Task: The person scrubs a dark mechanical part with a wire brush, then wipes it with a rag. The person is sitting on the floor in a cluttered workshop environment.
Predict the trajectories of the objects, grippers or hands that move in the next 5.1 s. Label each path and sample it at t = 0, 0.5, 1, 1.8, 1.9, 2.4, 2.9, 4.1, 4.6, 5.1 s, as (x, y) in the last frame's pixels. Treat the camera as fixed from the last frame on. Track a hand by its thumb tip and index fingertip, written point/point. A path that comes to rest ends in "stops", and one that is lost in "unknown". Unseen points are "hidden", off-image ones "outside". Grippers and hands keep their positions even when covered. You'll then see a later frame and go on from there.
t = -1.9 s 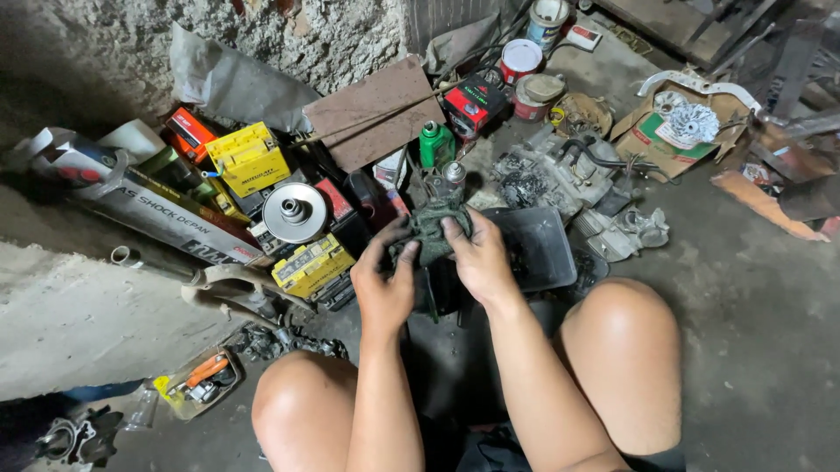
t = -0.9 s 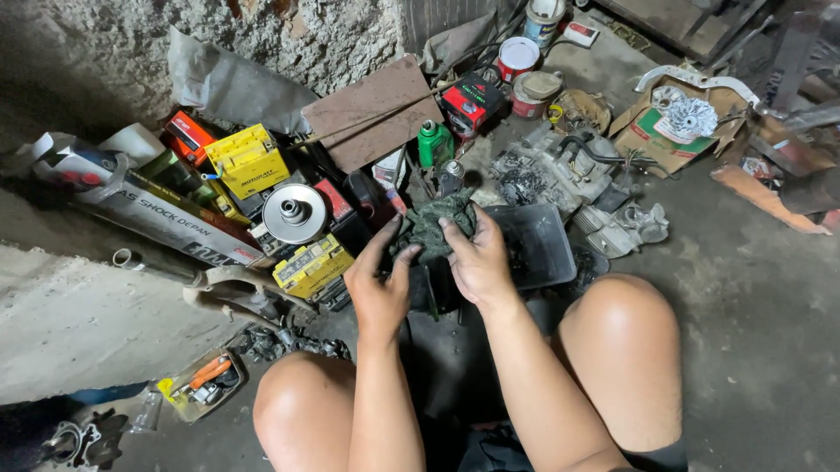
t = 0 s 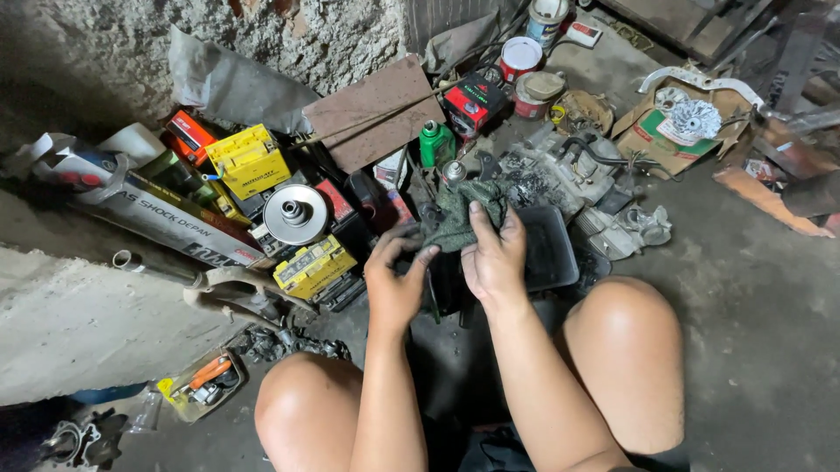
dark green rag: (458, 214) (458, 217) (443, 222) (491, 212) (496, 210) (440, 226) (445, 227) (461, 245) (454, 215) (473, 209)
curved metal bracket with pins: (420, 236) (418, 231) (405, 240) (402, 241) (417, 246) (421, 257) (427, 258) (441, 264) (428, 251) (431, 252)
left hand: (437, 245)/(421, 245) (418, 245)/(404, 218) (413, 241)/(407, 218) (355, 245)/(382, 270) (372, 240)/(394, 270) (385, 242)/(405, 273) (392, 245)/(405, 279) (402, 245)/(413, 281) (373, 246)/(405, 272) (378, 248)/(400, 275)
right hand: (474, 205)/(481, 189) (466, 207)/(473, 193) (446, 218)/(452, 198) (489, 195)/(512, 186) (493, 191)/(532, 182) (437, 228)/(445, 210) (449, 218)/(453, 209) (477, 211)/(466, 220) (441, 222)/(452, 199) (465, 208)/(475, 190)

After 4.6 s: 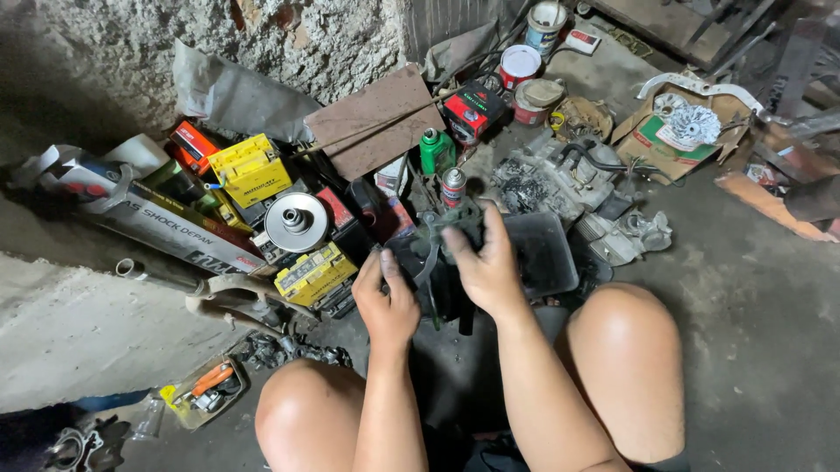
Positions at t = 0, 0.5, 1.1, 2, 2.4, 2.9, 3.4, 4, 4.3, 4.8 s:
dark green rag: (457, 223) (475, 216) (484, 221) (449, 239) (434, 262) (456, 253) (470, 228) (448, 244) stops
curved metal bracket with pins: (430, 258) (434, 259) (439, 263) (431, 279) (437, 289) (436, 282) (442, 277) (435, 273) stops
left hand: (377, 254)/(408, 279) (381, 255)/(403, 282) (388, 258)/(408, 288) (393, 251)/(406, 294) (384, 255)/(401, 300) (387, 252)/(403, 296) (390, 258)/(416, 295) (386, 255)/(403, 284) stops
right hand: (443, 229)/(454, 207) (467, 216)/(477, 198) (472, 215)/(480, 206) (463, 230)/(460, 214) (465, 245)/(439, 229) (454, 266)/(442, 242) (490, 216)/(469, 209) (441, 239)/(438, 215) (466, 219)/(452, 206) (454, 224)/(443, 210)

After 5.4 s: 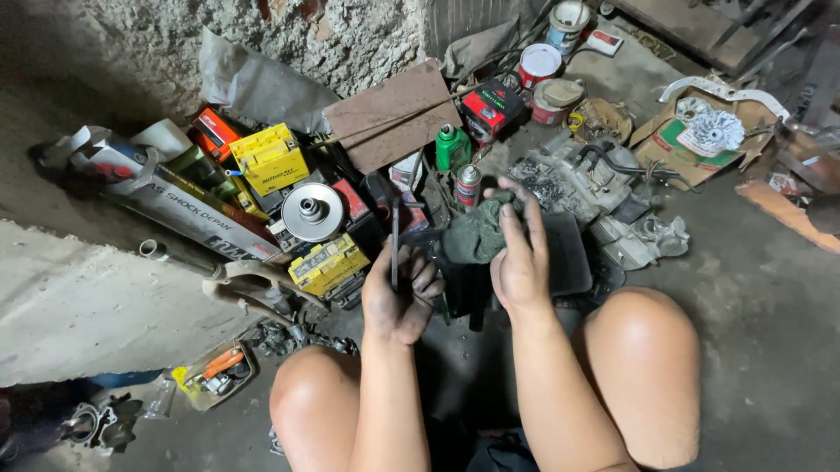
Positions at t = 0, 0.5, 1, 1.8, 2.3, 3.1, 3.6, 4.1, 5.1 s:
dark green rag: (476, 232) (474, 270) (441, 273) (487, 218) (456, 229) (469, 238) (464, 243) (477, 241) (482, 225)
curved metal bracket with pins: (395, 246) (446, 271) (419, 241) (404, 225) (438, 238) (438, 244) (439, 243) (445, 247) (455, 258)
left hand: (390, 235)/(393, 275) (405, 239)/(418, 283) (345, 233)/(381, 231) (403, 244)/(426, 263) (436, 252)/(444, 277) (436, 260)/(445, 281) (438, 258)/(445, 283) (435, 266)/(457, 275) (439, 283)/(450, 289)
right hand: (503, 204)/(501, 177) (479, 243)/(467, 239) (452, 249)/(446, 240) (500, 209)/(519, 177) (469, 224)/(465, 206) (471, 235)/(467, 217) (467, 237)/(476, 218) (491, 214)/(493, 202) (476, 216)/(480, 204)

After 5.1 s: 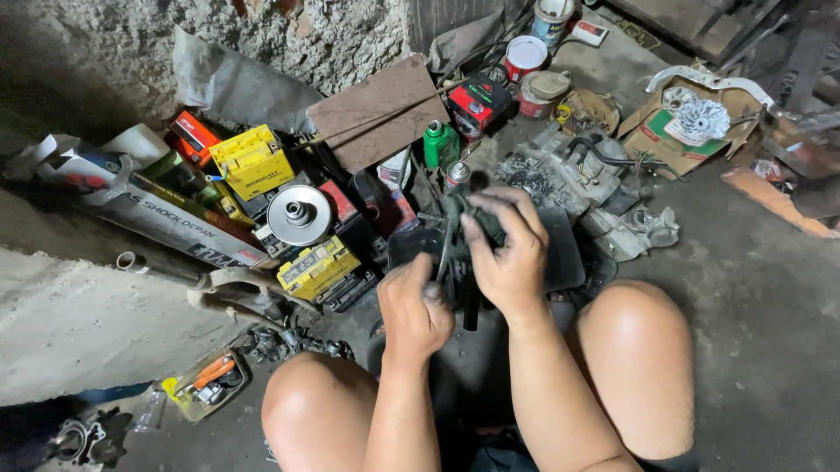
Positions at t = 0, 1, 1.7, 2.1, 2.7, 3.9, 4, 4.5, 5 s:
dark green rag: (470, 223) (475, 244) (473, 239) (456, 240) (458, 257) (456, 239) (454, 236) (389, 257) (416, 241)
curved metal bracket with pins: (444, 257) (422, 255) (436, 251) (420, 243) (406, 253) (363, 249) (365, 246) (372, 253) (378, 260)
left hand: (427, 283)/(439, 289) (397, 249)/(416, 283) (405, 250)/(442, 278) (391, 247)/(433, 278) (382, 246)/(403, 284) (318, 255)/(368, 254) (309, 255)/(370, 245) (351, 252)/(389, 251) (346, 257)/(384, 258)
right hand: (464, 214)/(467, 201) (480, 225)/(472, 214) (467, 216)/(469, 201) (444, 233)/(448, 213) (446, 242)/(447, 221) (463, 243)/(487, 206) (462, 233)/(490, 210) (402, 269)/(380, 260) (417, 255)/(412, 235)

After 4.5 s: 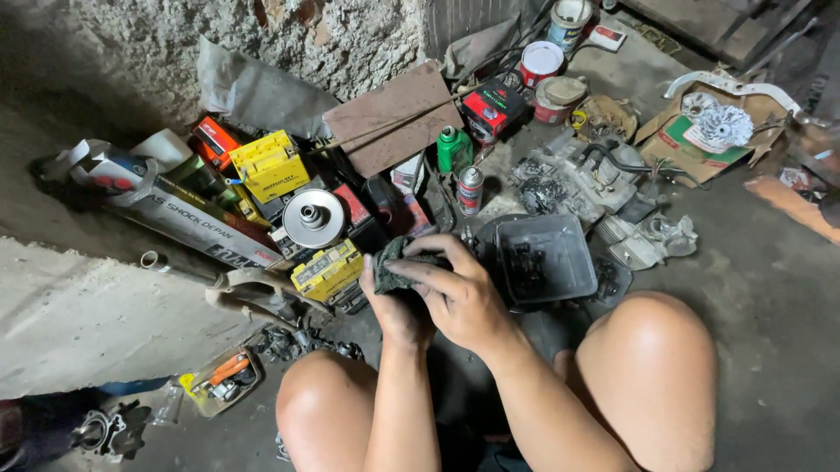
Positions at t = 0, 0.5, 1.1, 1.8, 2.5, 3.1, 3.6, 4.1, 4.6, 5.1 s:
dark green rag: (398, 264) (424, 247) (485, 247) (473, 248) (505, 239) (518, 250) (436, 267) (417, 277) (460, 256) (465, 256)
curved metal bracket with pins: (381, 258) (387, 264) (384, 249) (411, 253) (428, 245) (423, 234) (453, 228) (405, 242) (392, 241) (439, 245)
left hand: (360, 257)/(398, 256) (356, 262)/(393, 263) (338, 272)/(411, 220) (378, 269)/(419, 222) (388, 261)/(439, 229) (384, 250)/(434, 211) (402, 248)/(443, 218) (366, 252)/(404, 211) (355, 251)/(397, 203) (397, 245)/(437, 199)
right hand: (410, 275)/(389, 267) (425, 261)/(420, 241) (520, 214)/(532, 200) (462, 256)/(475, 240) (505, 229)/(506, 216) (530, 214)/(569, 198) (441, 276)/(417, 240) (417, 295)/(401, 276) (450, 239)/(448, 215) (456, 243)/(457, 231)

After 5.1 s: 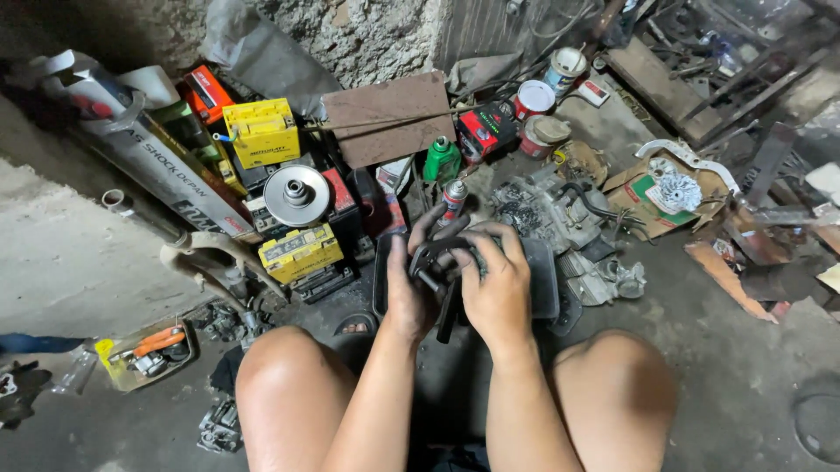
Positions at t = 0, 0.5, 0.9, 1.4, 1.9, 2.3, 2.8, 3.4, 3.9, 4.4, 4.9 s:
dark green rag: (459, 262) (459, 273) (432, 230) (418, 251) (409, 272) (410, 273) (425, 275) (442, 279) (445, 271) (446, 272) (442, 265)
curved metal bracket with pins: (436, 248) (481, 216) (461, 228) (447, 256) (451, 299) (445, 306) (449, 272) (466, 258) stops
left hand: (396, 239)/(440, 205) (465, 257)/(463, 261) (417, 251)/(421, 212) (427, 259)/(413, 224) (422, 264)/(411, 234) (421, 254)/(406, 235) (410, 248)/(424, 246) (458, 266)/(459, 254) (457, 265)/(452, 233) (465, 268)/(456, 244) (469, 272)/(447, 231)
right hand: (454, 248)/(457, 238) (498, 220)/(498, 214) (470, 237)/(458, 239) (445, 269)/(450, 290) (445, 295)/(440, 318) (437, 299)/(436, 319) (437, 293)/(437, 313) (465, 256)/(463, 286) (465, 250)/(456, 283) (487, 243)/(475, 275) (480, 240)/(469, 272)

